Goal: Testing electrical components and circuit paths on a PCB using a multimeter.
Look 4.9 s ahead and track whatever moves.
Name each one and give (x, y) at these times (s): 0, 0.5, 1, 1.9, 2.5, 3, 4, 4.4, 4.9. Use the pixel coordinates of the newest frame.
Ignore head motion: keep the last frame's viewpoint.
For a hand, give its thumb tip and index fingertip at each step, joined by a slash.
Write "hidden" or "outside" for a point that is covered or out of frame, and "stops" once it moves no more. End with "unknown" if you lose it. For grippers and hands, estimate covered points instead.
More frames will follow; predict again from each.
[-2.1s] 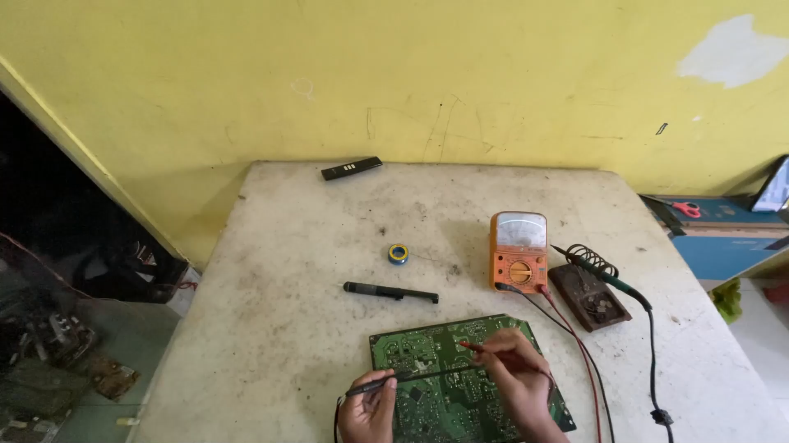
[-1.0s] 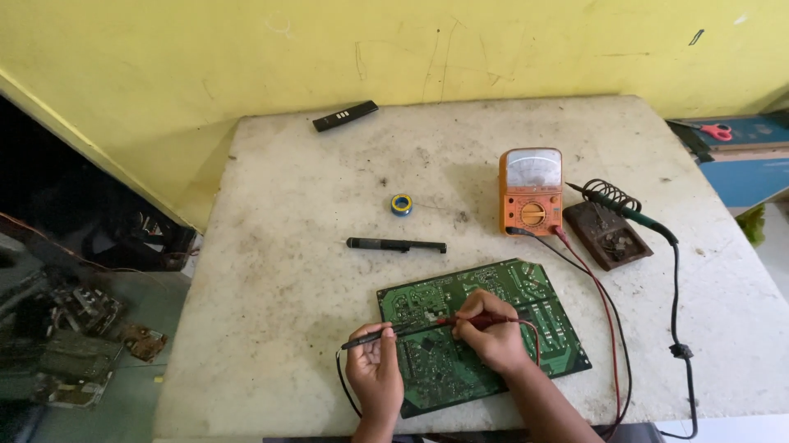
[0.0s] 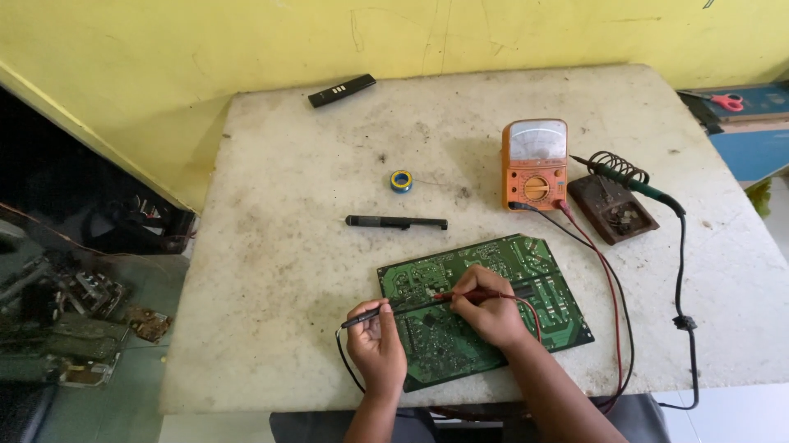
black multimeter probe: (367, 315) (376, 314) (377, 313) (378, 313) (378, 314) (379, 313) (380, 314) (385, 313) (389, 313)
left hand: (386, 310)/(381, 305) (397, 310)/(393, 302) (397, 309)/(394, 303) (398, 309)/(395, 303) (397, 309)/(395, 303) (398, 310)/(395, 302) (398, 310)/(394, 302) (407, 311)/(403, 303) (410, 312)/(407, 303)

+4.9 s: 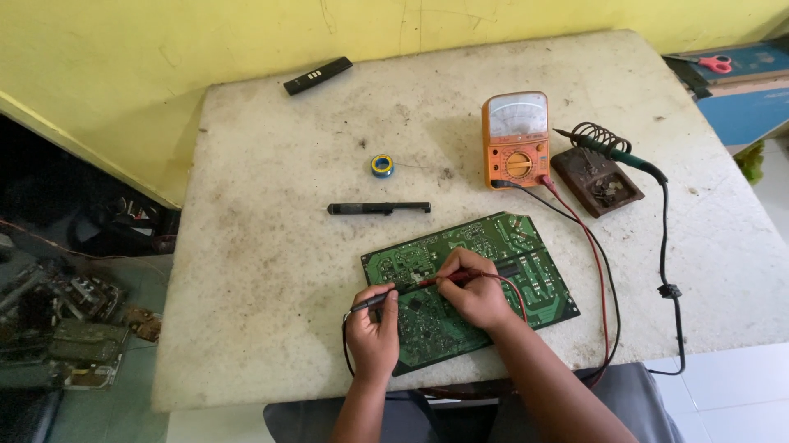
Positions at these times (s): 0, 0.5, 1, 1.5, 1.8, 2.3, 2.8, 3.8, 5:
black multimeter probe: (372, 299) (373, 300) (373, 299) (374, 299) (368, 302) (362, 281) stops
red multimeter probe: (445, 279) (458, 270) (458, 271) (457, 272) (457, 273) (458, 273) (457, 273) (455, 273) (463, 264)
left hand: (393, 296)/(390, 289) (394, 298)/(390, 289) (394, 298)/(391, 289) (394, 297)/(391, 289) (390, 299)/(385, 290) (382, 279)/(378, 273) stops
right hand: (439, 278)/(443, 282) (454, 270)/(457, 273) (452, 271)/(457, 275) (453, 270)/(457, 276) (453, 271)/(457, 278) (451, 270)/(457, 277) (452, 270)/(457, 277) (453, 271)/(457, 277) (457, 264)/(459, 261)

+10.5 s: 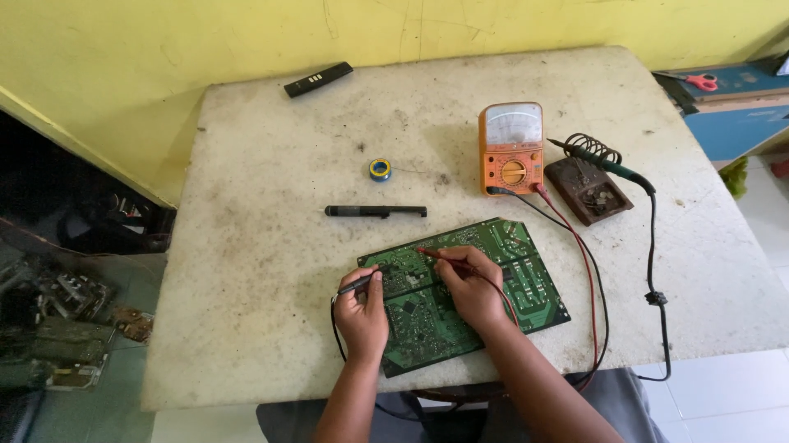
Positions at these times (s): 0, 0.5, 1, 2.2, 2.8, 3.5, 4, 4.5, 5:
red multimeter probe: (445, 257) (444, 258) (443, 257) (443, 257) (444, 258) (443, 258) (449, 276) (439, 273) (439, 272)
right hand: (440, 261)/(443, 254) (438, 261)/(441, 254) (438, 262)/(441, 254) (439, 261)/(441, 253) (439, 260)/(441, 253) (438, 262)/(441, 254) (446, 276)/(447, 272) (439, 275)/(439, 270) (436, 275)/(437, 270)

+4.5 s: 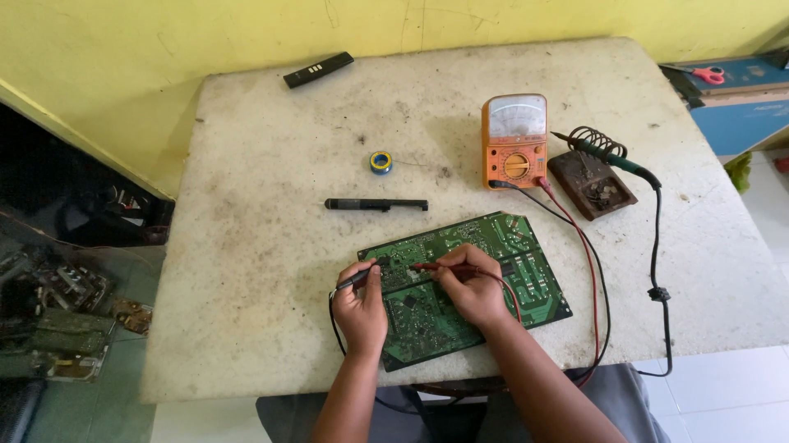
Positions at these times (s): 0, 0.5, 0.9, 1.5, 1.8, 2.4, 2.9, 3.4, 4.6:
left hand: (374, 268)/(372, 264) (378, 268)/(374, 266) (375, 269)/(372, 265) (381, 274)/(379, 270) (381, 273)/(379, 271) (379, 274)/(378, 271) (379, 273)/(378, 271) (379, 276)/(378, 276) (384, 278)/(381, 279)

